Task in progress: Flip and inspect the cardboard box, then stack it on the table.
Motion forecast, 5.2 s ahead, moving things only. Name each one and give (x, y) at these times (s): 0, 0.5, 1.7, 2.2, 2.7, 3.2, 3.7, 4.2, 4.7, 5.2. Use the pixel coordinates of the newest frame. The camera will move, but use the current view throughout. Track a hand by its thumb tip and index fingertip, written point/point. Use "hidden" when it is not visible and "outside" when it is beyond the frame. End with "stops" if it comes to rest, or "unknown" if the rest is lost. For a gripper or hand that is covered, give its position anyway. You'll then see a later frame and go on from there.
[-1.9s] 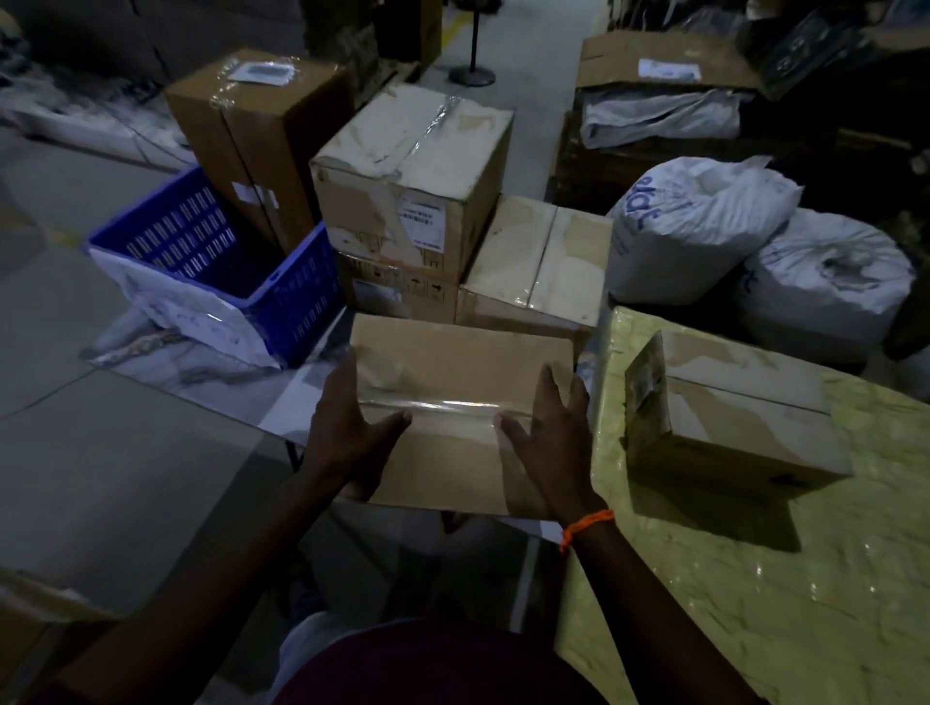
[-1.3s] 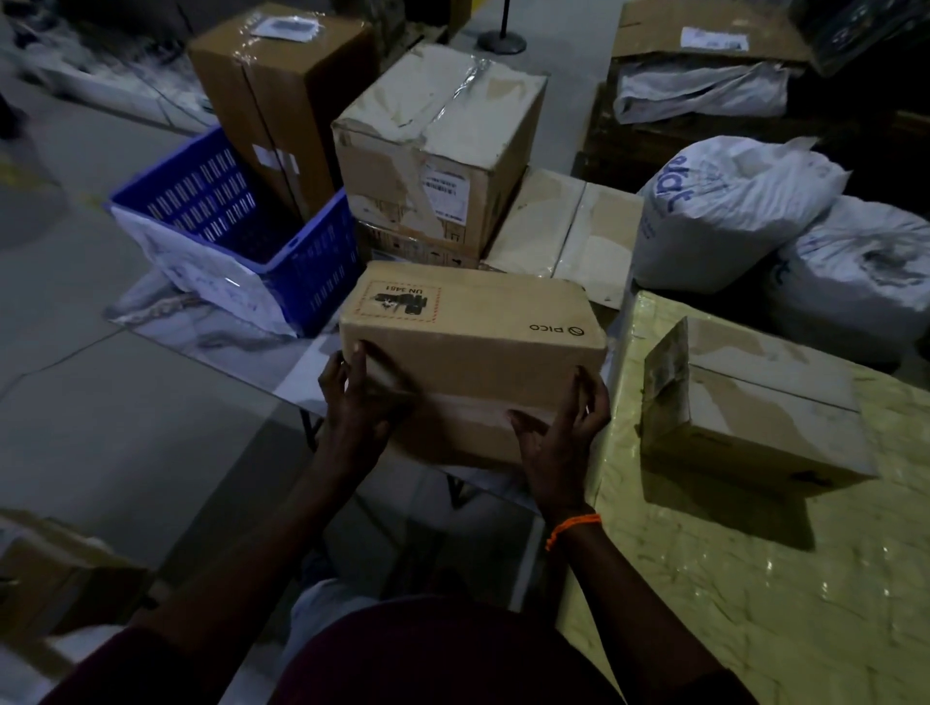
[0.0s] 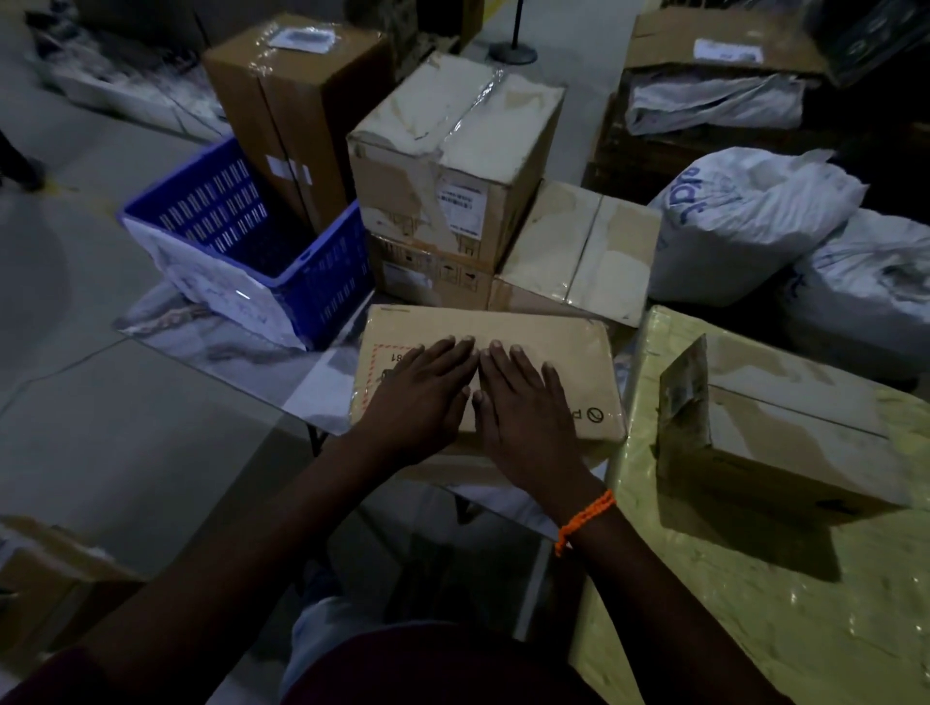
brown taped cardboard box: (487, 385) (484, 387) (455, 410) (474, 416) (479, 411) (485, 408) (477, 407) (476, 414) (536, 393) (533, 397)
left hand: (467, 392)/(475, 354) (456, 385)/(447, 328) (358, 348)/(344, 343) (386, 430)/(364, 399) (468, 393)/(472, 374) (447, 413)/(452, 372) (448, 410)/(455, 371) (428, 409)/(412, 357) (484, 486)/(447, 417) (457, 432)/(455, 350)
right hand: (481, 391)/(488, 354) (514, 385)/(540, 333) (553, 393)/(554, 396) (546, 465)/(590, 441) (493, 381)/(506, 350) (490, 414)/(509, 394) (486, 417)/(527, 369) (520, 437)/(566, 428) (521, 434)/(520, 340) (551, 465)/(531, 371)

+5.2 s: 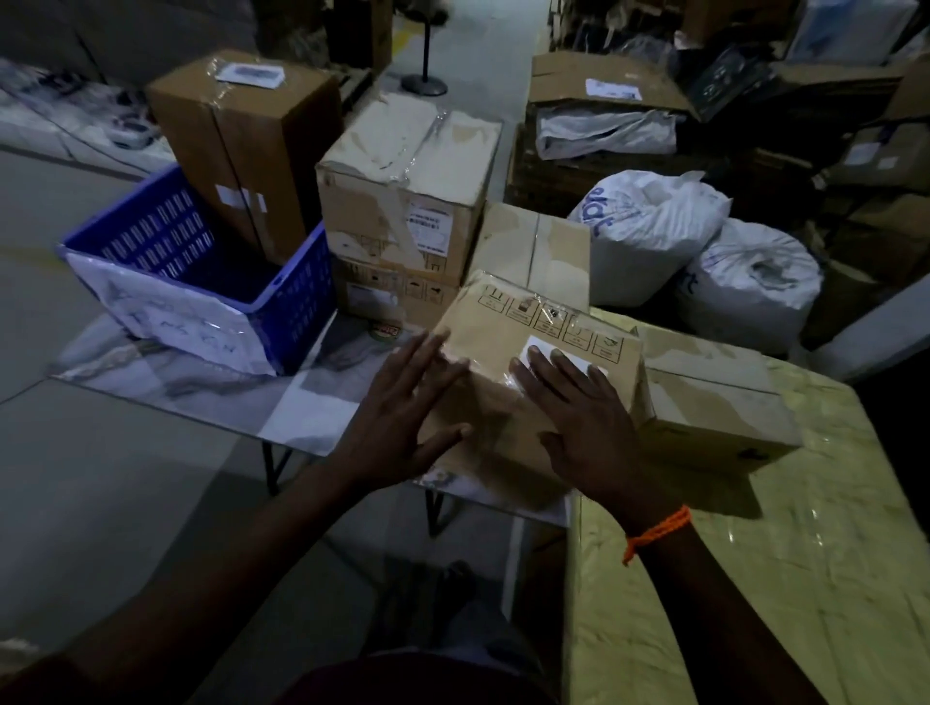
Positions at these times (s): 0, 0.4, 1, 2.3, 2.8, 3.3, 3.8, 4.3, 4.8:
brown taped cardboard box: (526, 385) (540, 388) (538, 382) (444, 425) (432, 443) (431, 440) (460, 384) (493, 374) (496, 386)
left hand: (465, 425)/(457, 351) (494, 429)/(482, 397) (510, 366)/(506, 353) (367, 366)/(347, 349) (369, 472)/(357, 436) (393, 428)/(366, 392) (400, 343)/(378, 323) (374, 354)/(398, 371) (394, 365)/(400, 364)
right hand: (545, 444)/(521, 364) (556, 431)/(531, 376) (529, 377)/(548, 333) (514, 392)/(539, 385) (490, 483)/(495, 455) (481, 443)/(500, 409) (533, 381)/(551, 358) (603, 408)/(574, 401) (621, 392)/(601, 394)

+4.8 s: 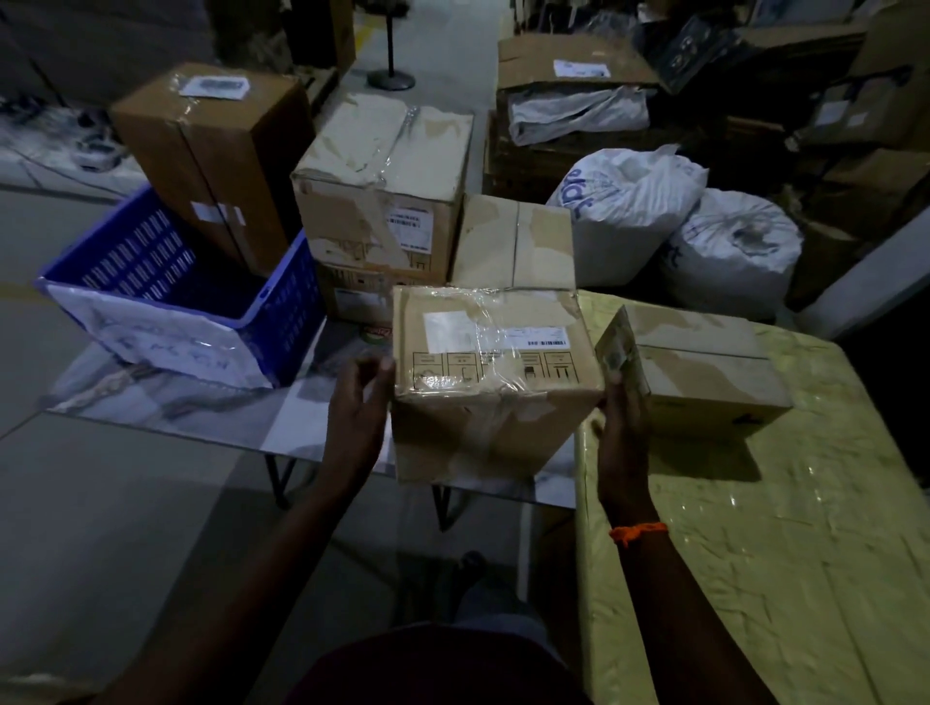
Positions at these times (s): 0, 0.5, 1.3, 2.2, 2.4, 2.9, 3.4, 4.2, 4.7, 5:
brown taped cardboard box: (491, 378) (494, 376) (485, 375) (491, 418) (487, 422) (528, 434) (604, 288) (534, 200) (530, 204) (527, 206)
left hand: (389, 366)/(395, 365) (472, 367)/(463, 355) (454, 369)/(443, 349) (416, 423)/(405, 391) (423, 469)/(397, 407) (446, 502)/(452, 453) (508, 348)/(517, 308) (473, 206)/(484, 184) (463, 223)/(478, 209) (574, 310)/(581, 314)
right hand: (613, 372)/(594, 375) (495, 357)/(502, 343) (550, 351)/(560, 335) (563, 443)/(581, 416) (531, 487)/(578, 432) (579, 536)/(620, 461) (634, 395)/(696, 346) (567, 250)/(600, 210) (568, 260)/(605, 215) (607, 373)/(635, 330)

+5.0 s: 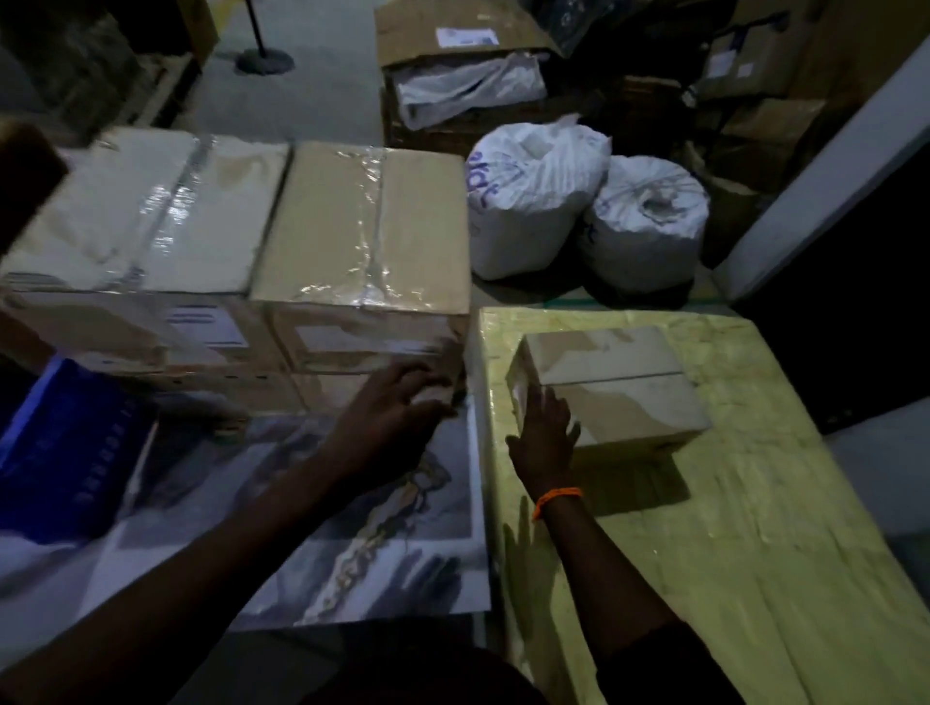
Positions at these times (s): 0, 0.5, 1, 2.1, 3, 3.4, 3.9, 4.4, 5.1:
patchy cardboard box with torn hole: (606, 392) (606, 392) (634, 396) (500, 631) (292, 627) (304, 611) (316, 612) (295, 576) (323, 538)
left hand: (435, 412)/(448, 410) (555, 464)/(562, 449) (570, 380)/(550, 354) outside/(376, 675) (212, 697)/(182, 664) (225, 602)/(190, 567) (254, 590)/(204, 547) (108, 609)/(170, 590) (203, 504)/(201, 461)
right hand: (510, 436)/(534, 381) (621, 507)/(632, 522) (582, 452)/(628, 439) outside/(633, 650) (384, 647)/(420, 580) (373, 571)/(401, 516) (361, 539)/(401, 491) (471, 518)/(453, 491) (416, 457)/(429, 436)

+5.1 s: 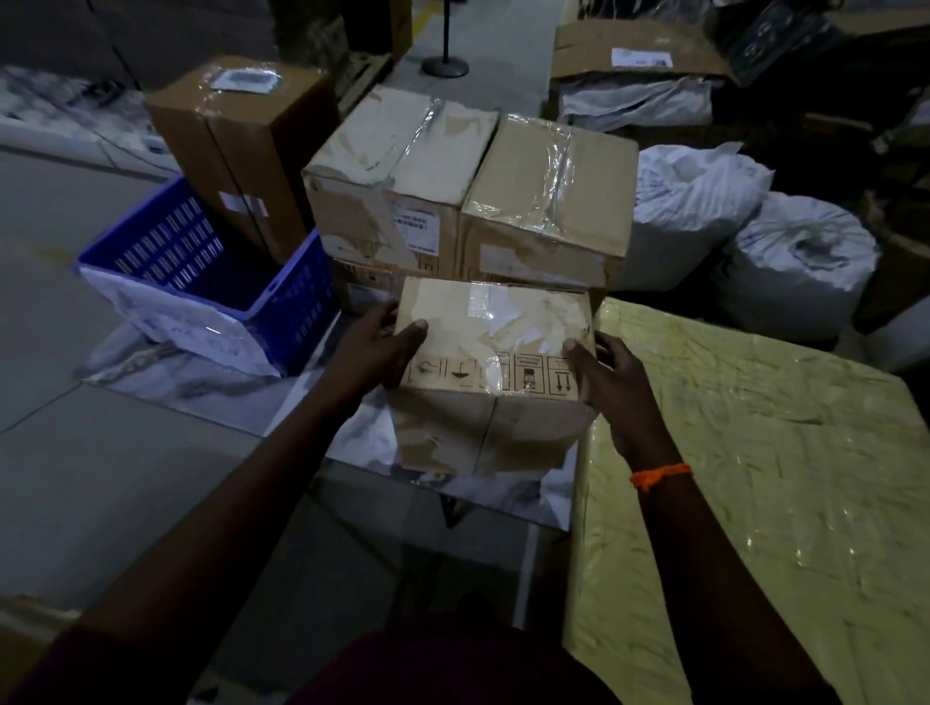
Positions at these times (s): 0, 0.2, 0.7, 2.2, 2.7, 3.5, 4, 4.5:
patchy cardboard box with torn hole: (491, 371) (486, 371) (407, 432) (432, 463) (480, 438) (488, 403) (349, 373) (384, 392)
left hand: (420, 324)/(416, 304) (425, 342)/(419, 313) (336, 449)/(318, 372) (388, 396)/(382, 378) (398, 373)/(382, 363) (390, 390)/(380, 346) (350, 350)/(317, 309) (273, 390)/(270, 359)
right hand: (564, 342)/(572, 337) (544, 344)/(554, 340) (513, 381)/(504, 381) (489, 419)/(504, 398) (575, 401)/(596, 392) (574, 430)/(582, 410) (392, 391)/(395, 357) (482, 411)/(493, 402)

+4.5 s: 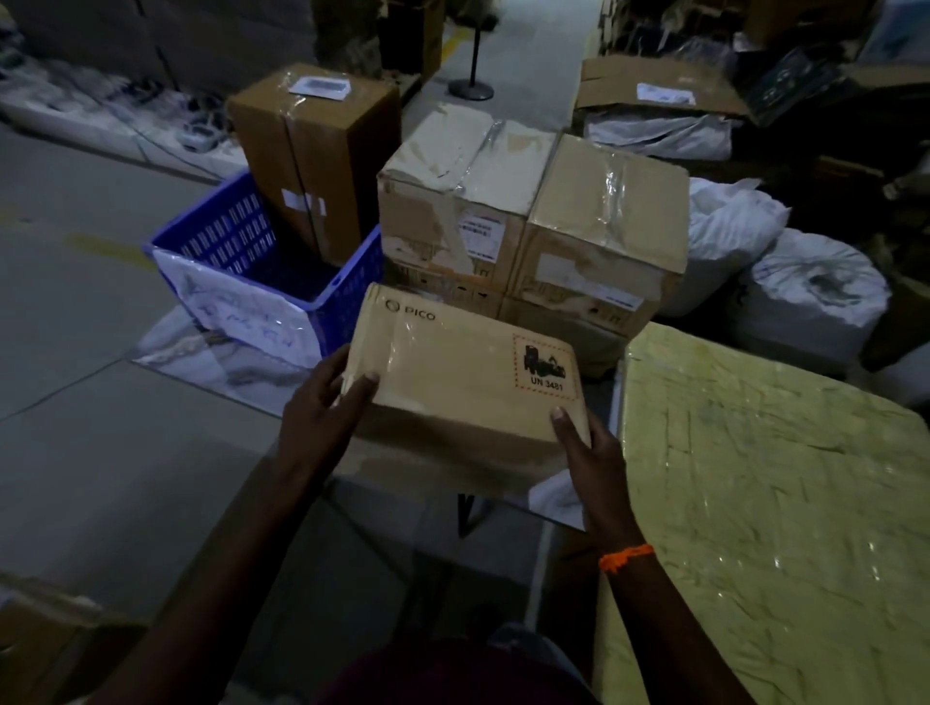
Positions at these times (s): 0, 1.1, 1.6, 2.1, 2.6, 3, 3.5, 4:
patchy cardboard box with torn hole: (462, 385) (504, 417) (509, 450) (512, 442) (538, 397) (529, 419) stops
left hand: (372, 373)/(358, 346) (390, 367)/(390, 369) (409, 463)/(405, 455) (442, 411)/(431, 381) (430, 351)/(429, 353) (422, 411)/(418, 413) (490, 399)/(485, 357) (504, 412)/(496, 364)
right hand: (551, 411)/(556, 404) (618, 398)/(625, 403) (593, 492)/(613, 486) (581, 408)/(590, 407) (642, 385)/(637, 399) (625, 450)/(637, 443) (582, 420)/(595, 378) (541, 411)/(553, 370)

